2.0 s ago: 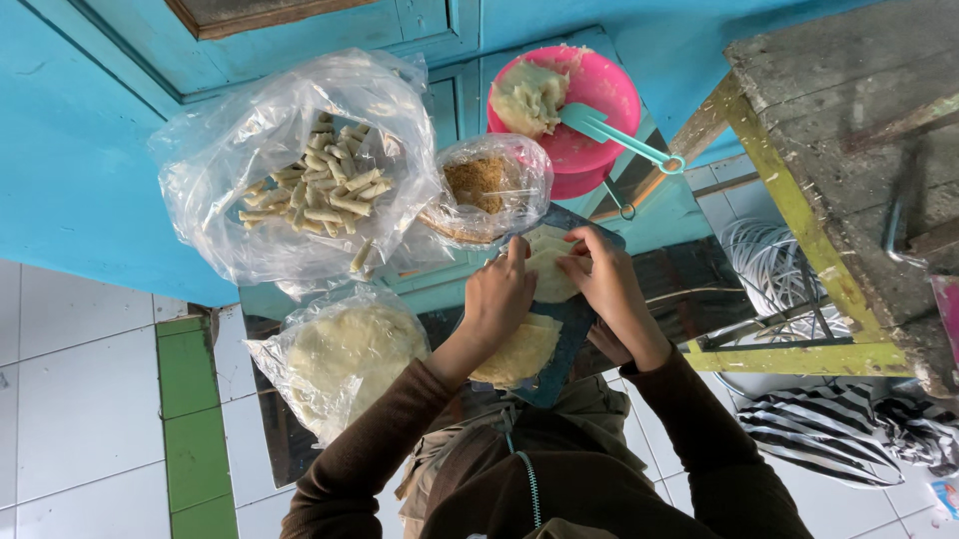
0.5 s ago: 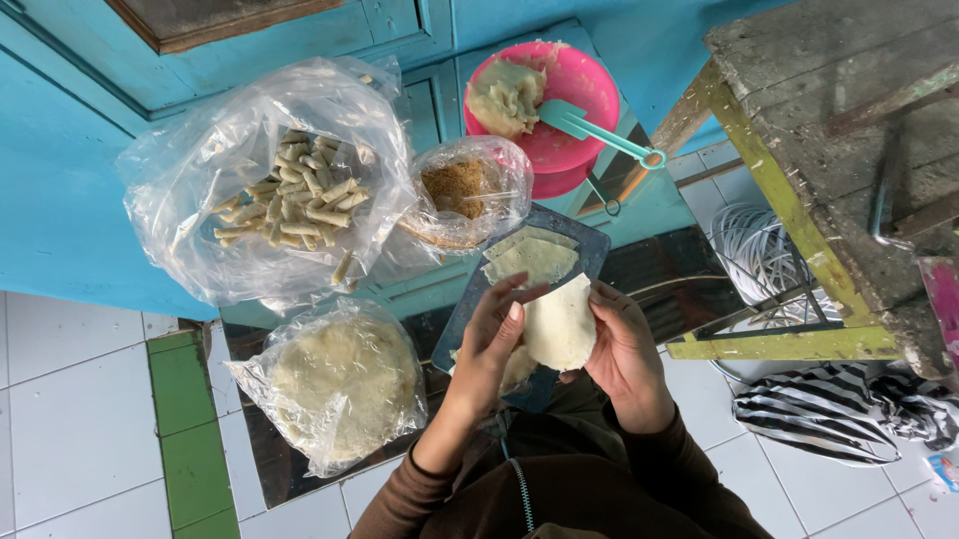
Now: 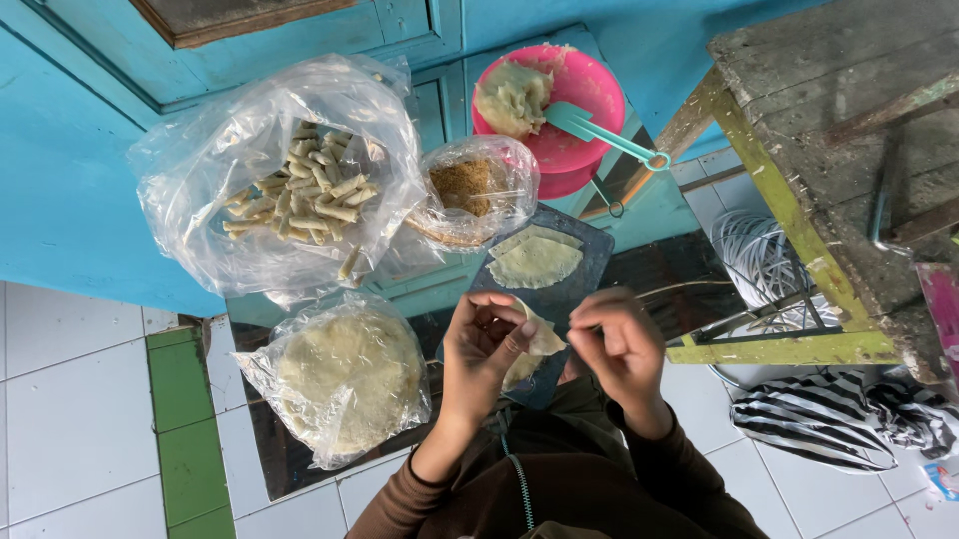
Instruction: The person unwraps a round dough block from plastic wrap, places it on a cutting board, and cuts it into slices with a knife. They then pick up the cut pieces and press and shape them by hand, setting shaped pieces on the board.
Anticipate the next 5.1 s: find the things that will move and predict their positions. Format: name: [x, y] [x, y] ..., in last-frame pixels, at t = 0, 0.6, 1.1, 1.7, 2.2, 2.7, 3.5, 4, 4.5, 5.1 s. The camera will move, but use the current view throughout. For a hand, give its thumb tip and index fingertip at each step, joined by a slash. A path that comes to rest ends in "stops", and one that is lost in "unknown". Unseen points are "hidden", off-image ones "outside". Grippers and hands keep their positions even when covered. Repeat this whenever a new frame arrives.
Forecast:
thin pale dough sheet: [538, 331] [532, 305] [517, 313] [531, 313] [538, 314] [528, 310] [524, 308] [529, 307] [537, 311] [524, 318]
thin translucent dough sheet: [538, 331] [532, 305] [517, 313] [528, 313] [535, 314] [525, 310] [520, 308] [526, 307] [533, 311] [516, 321]
left hand: [527, 330]/[511, 303] [544, 347]/[523, 317] [529, 341]/[502, 306] [553, 335]/[530, 319] [541, 332]/[536, 314] [534, 330]/[505, 309] [528, 332]/[493, 326] [530, 327]/[494, 315] [524, 328]/[497, 323] [525, 328]/[540, 291]
right hand: [568, 328]/[578, 318] [559, 337]/[553, 330] [546, 329]/[542, 324] [554, 330]/[552, 321] [558, 328]/[555, 319] [553, 328]/[550, 319] [546, 330]/[546, 319] [546, 328]/[545, 318] [556, 327]/[551, 308] [525, 330]/[536, 324]

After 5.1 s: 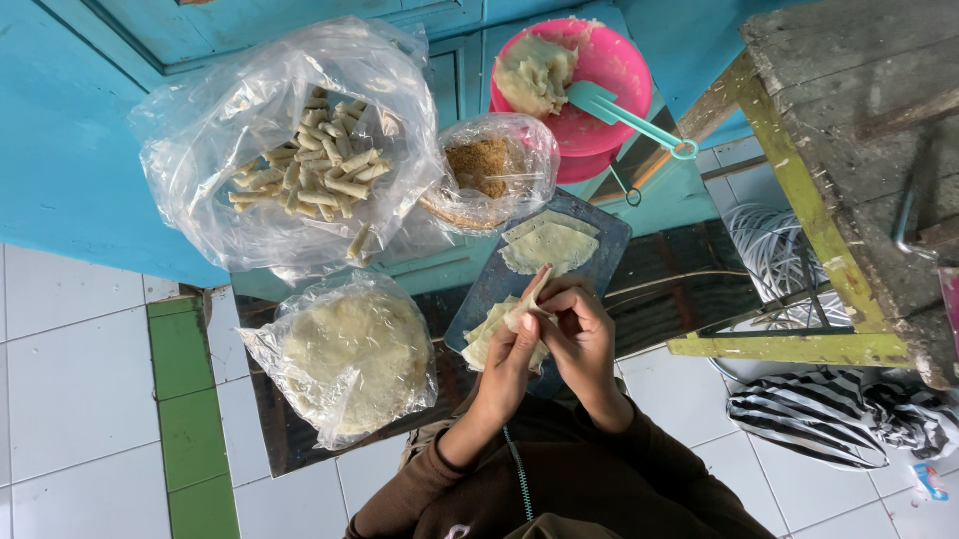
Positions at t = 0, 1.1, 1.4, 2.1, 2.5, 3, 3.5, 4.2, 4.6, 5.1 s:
thin pale dough sheet: [530, 304] [605, 249] [541, 257] [545, 258] stops
thin translucent dough sheet: [523, 307] [453, 297] [450, 298] [465, 286] [551, 285] [542, 266] [545, 269] [552, 277] stops
left hand: [532, 315]/[548, 277] [411, 296]/[446, 265] [408, 300]/[443, 265] [441, 294]/[456, 259] [513, 324]/[516, 245] [522, 272]/[505, 242] [509, 283]/[495, 256] [507, 354]/[499, 333] stops
right hand: [531, 316]/[542, 310] [651, 246]/[654, 235] [583, 251]/[576, 234] [572, 262]/[583, 231] [598, 262]/[549, 259] [559, 268]/[569, 243] [558, 271]/[581, 236] [536, 343]/[538, 321] [534, 348]/[543, 322] [539, 352]/[524, 335]

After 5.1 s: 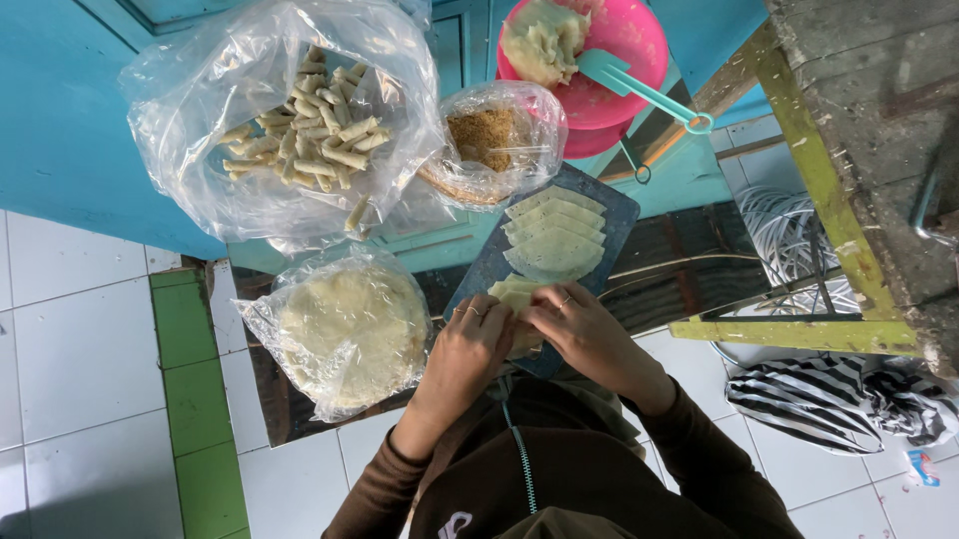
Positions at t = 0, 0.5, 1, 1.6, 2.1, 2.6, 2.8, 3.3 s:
pale rounded dough sheet: [517, 305] [500, 323] [514, 328] [601, 304] [542, 274] [516, 296] [496, 292] [492, 298]
left hand: [509, 328]/[506, 314] [463, 330]/[463, 315] [482, 346]/[481, 322] [516, 338]/[513, 314] [532, 331]/[484, 257] [507, 315]/[464, 272] [501, 321]/[465, 282] [486, 319]/[458, 297]
right hand: [540, 331]/[525, 313] [512, 356]/[515, 340] [504, 358]/[515, 332] [644, 274]/[632, 276] [594, 259]/[580, 246] [530, 303]/[545, 276] [510, 310]/[510, 297] [520, 275]/[512, 281]

